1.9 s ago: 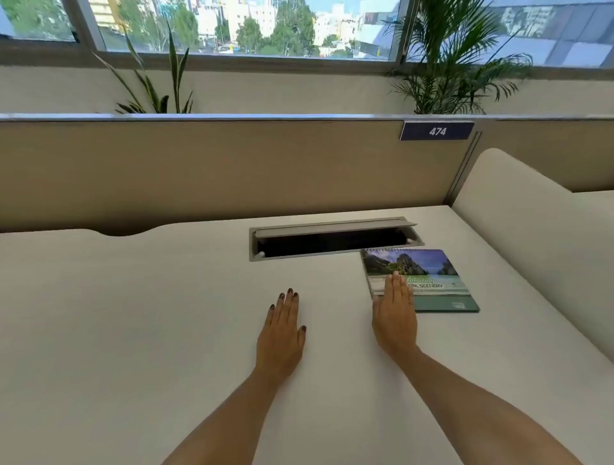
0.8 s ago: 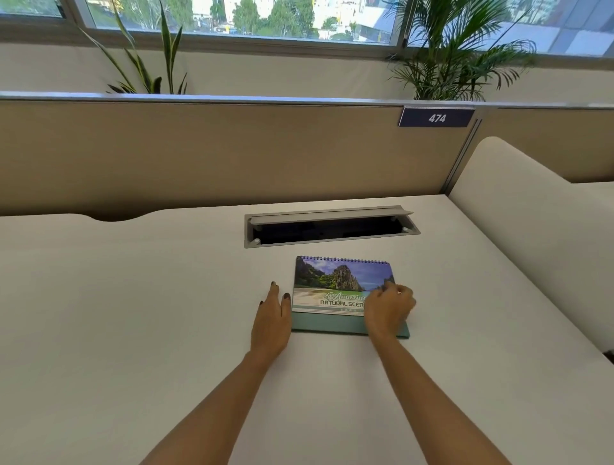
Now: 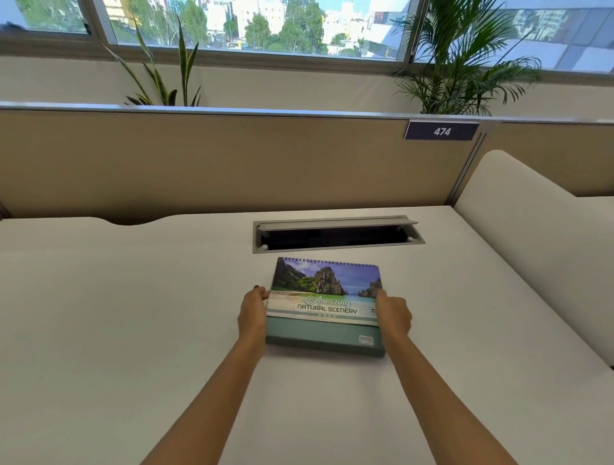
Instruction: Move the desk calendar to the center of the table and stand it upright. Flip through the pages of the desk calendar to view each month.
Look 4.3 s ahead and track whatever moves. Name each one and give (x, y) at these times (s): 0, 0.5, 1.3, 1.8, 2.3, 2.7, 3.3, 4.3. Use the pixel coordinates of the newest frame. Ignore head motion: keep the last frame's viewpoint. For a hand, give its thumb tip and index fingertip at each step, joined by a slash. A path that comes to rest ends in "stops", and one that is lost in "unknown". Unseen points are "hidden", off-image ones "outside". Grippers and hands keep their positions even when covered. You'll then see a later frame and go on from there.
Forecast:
spiral-bound desk calendar: (325, 306) (276, 280) (274, 295) (274, 295) (274, 294) (275, 296) (268, 297) (270, 296)
left hand: (256, 288)/(267, 288) (202, 278)/(224, 273) (197, 296)/(217, 288) (196, 294)/(218, 285) (195, 294)/(219, 286) (194, 294)/(219, 288) (193, 297)/(214, 290) (192, 295)/(213, 287)
right hand: (380, 290)/(381, 305) (338, 276)/(342, 275) (337, 303)/(342, 300) (327, 313)/(338, 306) (328, 316)/(338, 319) (339, 314)/(333, 321) (304, 274)/(300, 270) (286, 266)/(288, 249)

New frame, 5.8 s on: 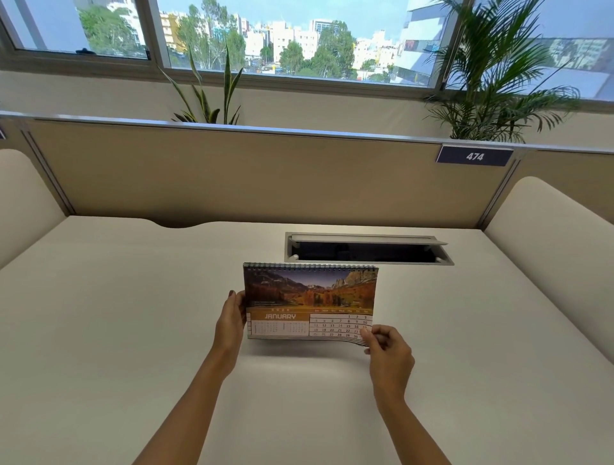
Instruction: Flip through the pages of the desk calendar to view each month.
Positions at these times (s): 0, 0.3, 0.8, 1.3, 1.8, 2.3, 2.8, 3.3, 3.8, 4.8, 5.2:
right hand: (365, 329)/(370, 329) (384, 326)/(371, 328) (359, 285)/(349, 285) (321, 273)/(323, 262) (340, 265)/(348, 251) (366, 309)/(377, 303) (364, 315)/(369, 314) (389, 311)/(367, 318) (345, 280)/(342, 263) (334, 272)/(337, 254) (377, 304)/(388, 293)

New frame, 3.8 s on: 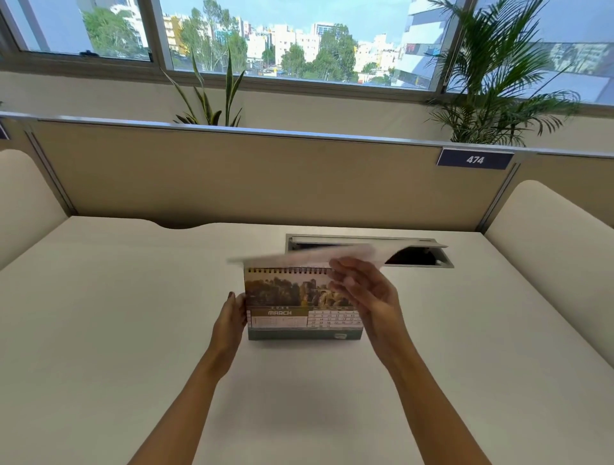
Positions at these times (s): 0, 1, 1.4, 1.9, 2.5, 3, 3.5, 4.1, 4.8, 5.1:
left hand: (236, 294)/(259, 289) (235, 296)/(252, 290) (235, 297)/(252, 291) (235, 297)/(251, 291) (235, 297)/(259, 292) (239, 296)/(264, 307) (234, 297)/(253, 291) stops
right hand: (345, 281)/(342, 265) (334, 274)/(338, 256) (377, 306)/(388, 295) (355, 321)/(370, 316) (364, 325)/(371, 327) (354, 321)/(351, 331) (334, 276)/(335, 257) (330, 281)/(333, 265) (370, 316)/(377, 307) (361, 317)/(372, 314)

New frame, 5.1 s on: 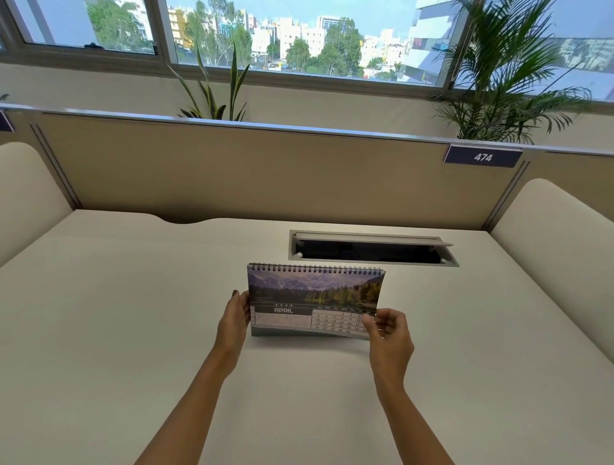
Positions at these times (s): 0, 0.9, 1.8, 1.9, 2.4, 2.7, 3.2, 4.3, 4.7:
left hand: (239, 293)/(258, 288) (240, 293)/(267, 303) (238, 292)/(259, 287) (237, 293)/(259, 287) (237, 294)/(253, 288) (238, 294)/(257, 288) (238, 294)/(257, 287) (239, 292)/(260, 288) (240, 294)/(266, 301)
right hand: (365, 315)/(377, 312) (383, 327)/(363, 326) (331, 274)/(330, 262) (330, 274)/(328, 263) (325, 275)/(326, 264) (324, 275)/(326, 263) (338, 272)/(342, 254) (368, 318)/(376, 320) (374, 327)/(356, 328)

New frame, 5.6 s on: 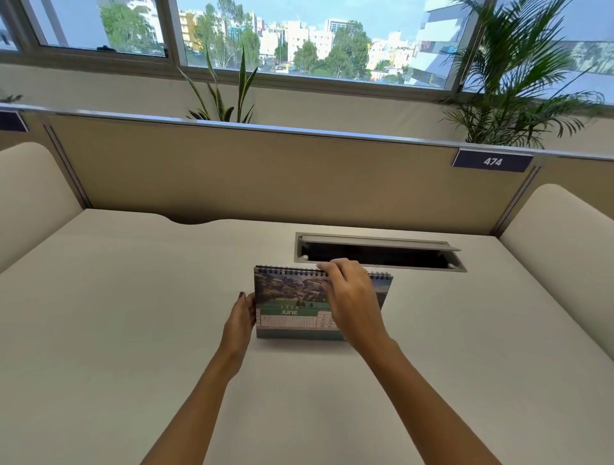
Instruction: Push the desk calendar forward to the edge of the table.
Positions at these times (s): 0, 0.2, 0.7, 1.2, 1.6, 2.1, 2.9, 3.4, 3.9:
spiral-bound desk calendar: (319, 303) (319, 304) (319, 304) (320, 304) (320, 304) (290, 274) (244, 218) stops
left hand: (244, 295)/(262, 290) (244, 295)/(261, 290) (244, 296)/(262, 290) (245, 295)/(266, 290) (247, 305)/(267, 300) (223, 272)/(245, 273) (194, 219)/(207, 218) (199, 227)/(208, 224) (199, 234)/(205, 232)
right hand: (322, 284)/(323, 265) (321, 289)/(321, 266) (374, 282)/(394, 266) (395, 304)/(379, 307) (385, 311)/(368, 314) (348, 285)/(331, 290) (294, 226)/(281, 233) (293, 234)/(285, 235) (285, 240)/(284, 238)

